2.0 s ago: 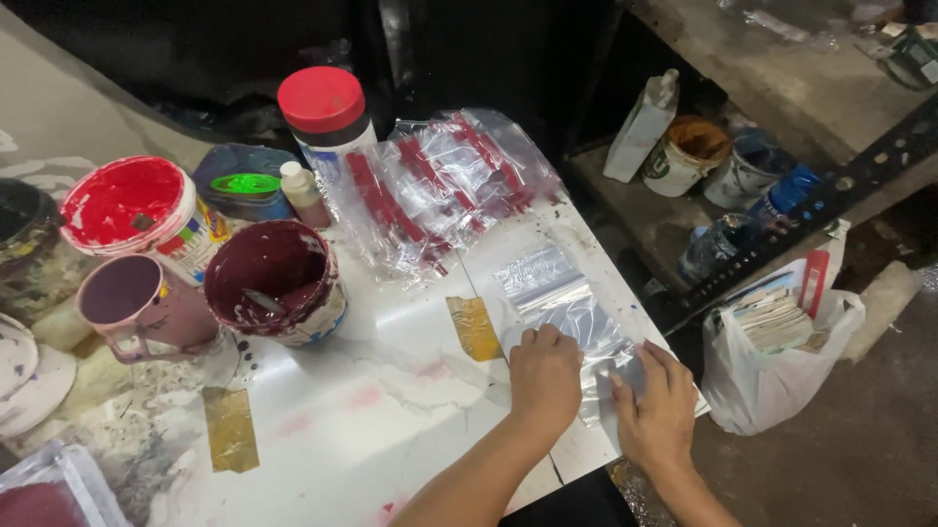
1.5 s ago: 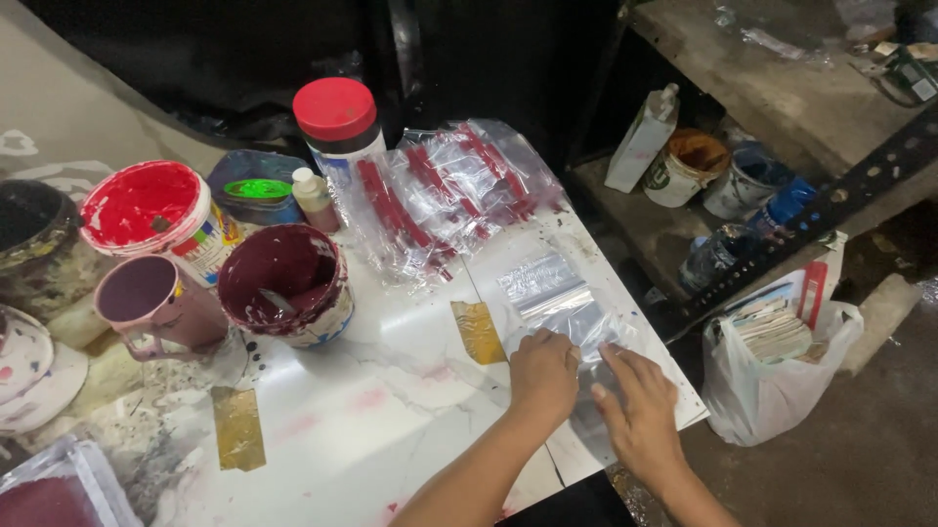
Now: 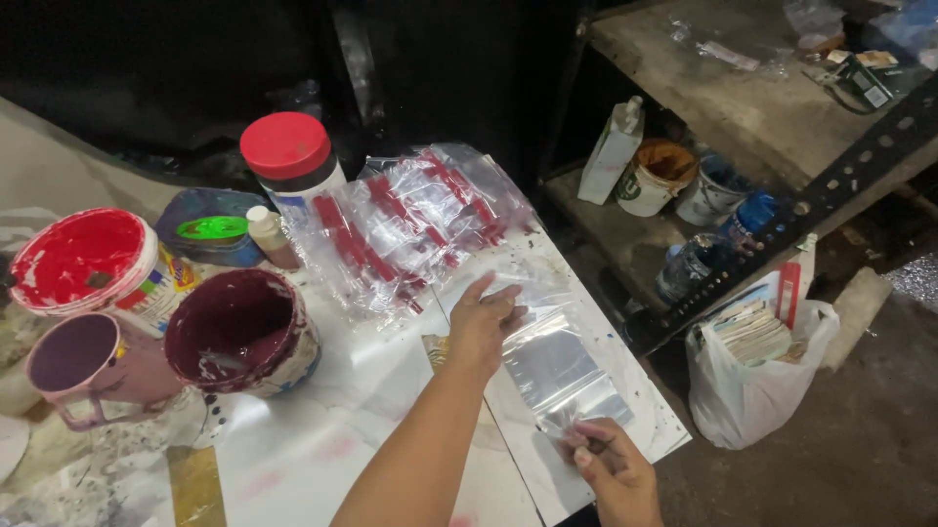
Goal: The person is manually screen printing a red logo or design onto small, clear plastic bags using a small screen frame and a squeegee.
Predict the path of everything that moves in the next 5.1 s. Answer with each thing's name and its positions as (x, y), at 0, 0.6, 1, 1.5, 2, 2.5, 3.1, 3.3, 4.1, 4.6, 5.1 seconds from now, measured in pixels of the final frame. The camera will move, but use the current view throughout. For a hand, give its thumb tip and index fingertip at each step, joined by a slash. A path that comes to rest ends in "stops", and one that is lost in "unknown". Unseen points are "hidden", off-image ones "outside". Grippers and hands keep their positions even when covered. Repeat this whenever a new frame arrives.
clear plastic bag: (554, 359) (500, 379) (437, 449) (341, 481) (339, 474) (347, 501) (351, 503) (351, 502) (349, 509) stops
left hand: (511, 300)/(492, 280) (421, 317)/(408, 298) (303, 466)/(295, 451) outside outside outside outside outside outside outside outside
right hand: (580, 451)/(576, 430) (588, 445)/(583, 432) (562, 460)/(570, 454) (476, 442)/(471, 425) (469, 437)/(457, 412) (465, 449)/(463, 410) (468, 453)/(468, 414) (471, 454)/(469, 417) (485, 468)/(480, 431) (488, 464)/(480, 433) (488, 470)/(477, 440)

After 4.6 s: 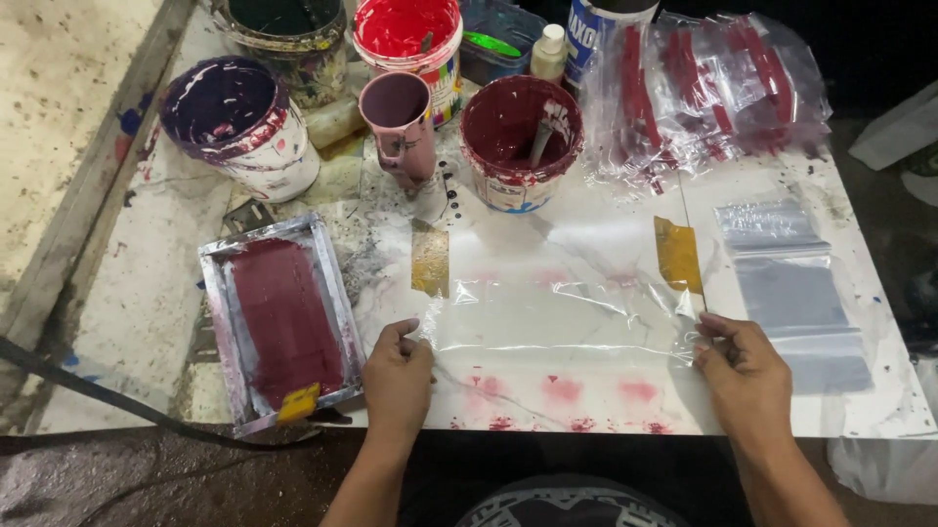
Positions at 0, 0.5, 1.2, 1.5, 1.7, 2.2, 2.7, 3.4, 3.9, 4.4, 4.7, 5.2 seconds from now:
left hand: (421, 343)/(422, 323) (417, 350)/(421, 330) (427, 301)/(437, 268) (431, 289)/(436, 286) (428, 283)/(423, 281) (421, 289)/(424, 296) (435, 294)/(433, 286) (478, 298)/(473, 305) (464, 324)/(461, 335) (439, 306)/(432, 314) (439, 317)/(443, 327) (573, 415)/(582, 400)
right hand: (702, 348)/(703, 318) (700, 352)/(697, 323) (702, 357)/(696, 327) (703, 355)/(696, 326) (701, 354)/(697, 326) (686, 354)/(684, 330) (669, 354)/(667, 335) (616, 466)/(577, 384) (685, 378)/(658, 344) (686, 343)/(683, 302) (691, 372)/(683, 342) (674, 376)/(653, 300)

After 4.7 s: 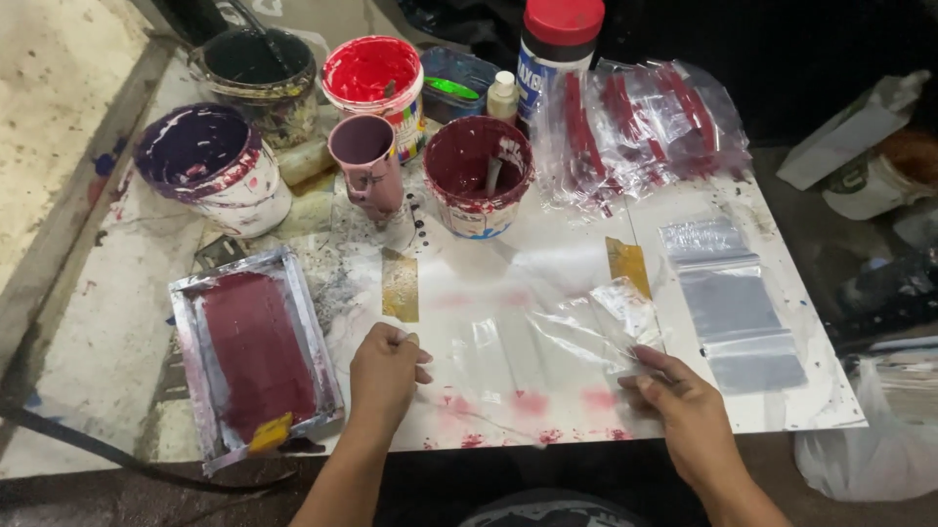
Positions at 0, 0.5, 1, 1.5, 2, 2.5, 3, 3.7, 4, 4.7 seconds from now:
clear plastic bag: (535, 346) (538, 334) (541, 320) (552, 335) (573, 336) (571, 322) (572, 337) (539, 344) stops
left hand: (408, 338)/(411, 347) (537, 423)/(546, 409) (518, 362)/(546, 339) (584, 388)/(604, 361) (529, 353)/(525, 318) (453, 336)/(455, 321) (488, 348)/(470, 319) (423, 354)/(412, 318) (412, 353)/(404, 323) (408, 359)/(399, 328)
right hand: (643, 376)/(635, 349) (618, 375)/(599, 310) (685, 381)/(643, 315) (729, 391)/(668, 320) (738, 392)/(696, 341) (691, 381)/(680, 350) (684, 375)/(676, 350) (660, 376)/(653, 359) stops

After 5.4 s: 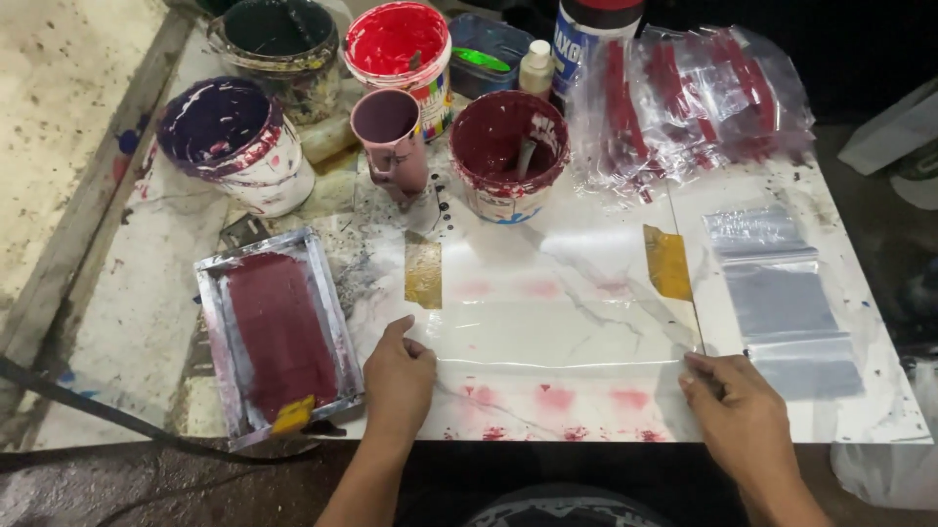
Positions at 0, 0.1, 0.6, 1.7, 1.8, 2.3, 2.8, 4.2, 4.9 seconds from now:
left hand: (419, 355)/(410, 318) (421, 352)/(408, 317) (489, 370)/(466, 318) (481, 376)/(444, 320) (481, 376)/(442, 319) (451, 367)/(430, 320) (452, 367)/(428, 321) (451, 362)/(423, 319) (492, 370)/(475, 325)
right hand: (691, 380)/(691, 359) (692, 380)/(691, 358) (694, 382)/(691, 360) (697, 379)/(693, 358) (696, 379)/(692, 358) (696, 379)/(692, 359) (695, 378)/(692, 359) (701, 379)/(708, 351) (601, 378)/(612, 326)

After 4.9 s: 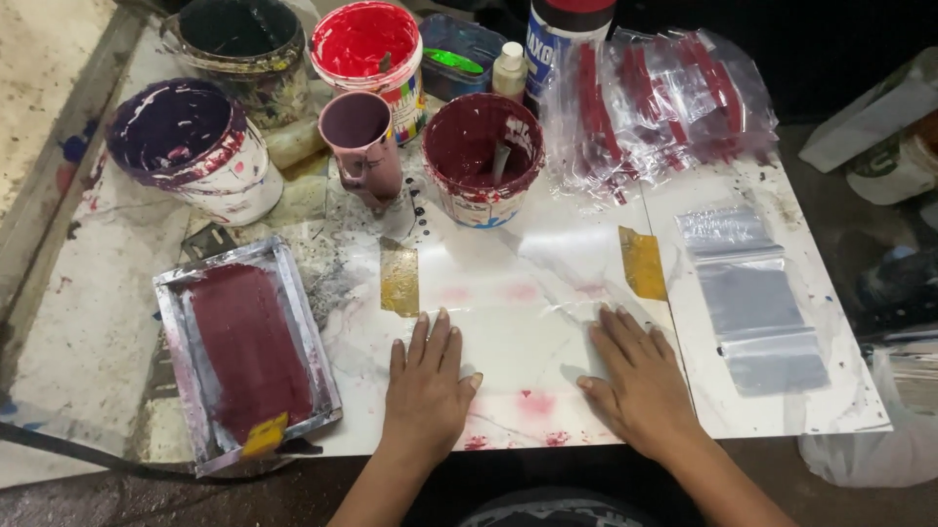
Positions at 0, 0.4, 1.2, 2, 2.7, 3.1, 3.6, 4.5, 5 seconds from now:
left hand: (475, 376)/(456, 331) (475, 379)/(454, 330) (476, 382)/(443, 325) (485, 389)/(441, 324) (496, 383)/(454, 320) (494, 384)/(453, 322) (496, 385)/(455, 321) (446, 367)/(393, 305) (198, 389)/(150, 369)
right hand: (584, 380)/(593, 327) (608, 387)/(629, 322) (611, 382)/(642, 320) (612, 381)/(642, 320) (580, 368)/(600, 308) (603, 365)/(623, 306) (625, 388)/(645, 327) (625, 392)/(649, 332) (501, 415)/(493, 355)

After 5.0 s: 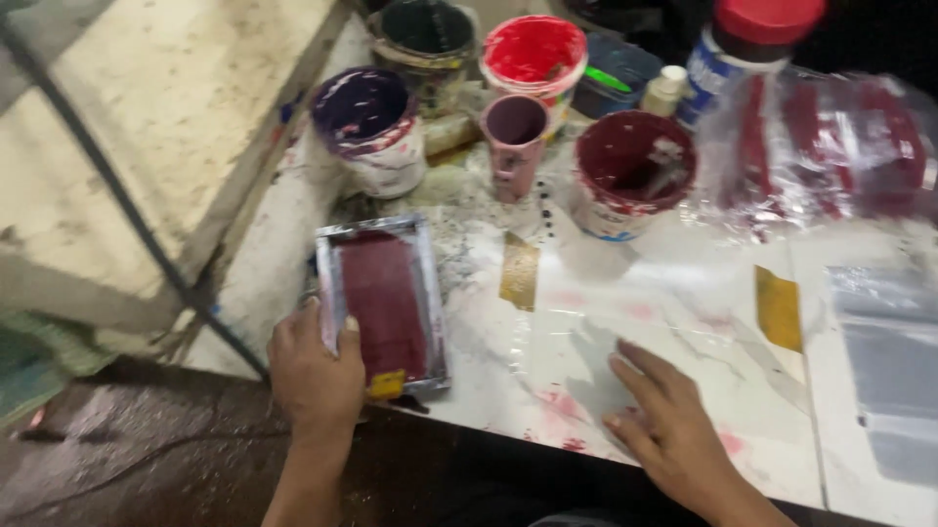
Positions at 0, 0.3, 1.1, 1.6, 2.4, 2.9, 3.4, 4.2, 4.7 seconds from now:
small screen frame with red ink: (381, 307) (384, 306) (391, 299) (522, 362) (719, 373) (728, 369) (713, 371) (716, 374) (719, 377)
left hand: (347, 326)/(315, 301) (331, 338)/(318, 330) (326, 331)/(325, 322) (465, 408)/(457, 388) (666, 397)/(643, 375) (661, 394)/(642, 369) (654, 397)/(637, 377) (667, 403)/(646, 382) (665, 406)/(646, 385)
right hand: (611, 419)/(614, 359) (513, 378)/(509, 341) (447, 338)/(447, 318) (612, 425)/(602, 388) (823, 465)/(815, 423) (842, 502)/(828, 473) (823, 516)/(820, 477) (819, 502)/(816, 481) (820, 503)/(817, 481)

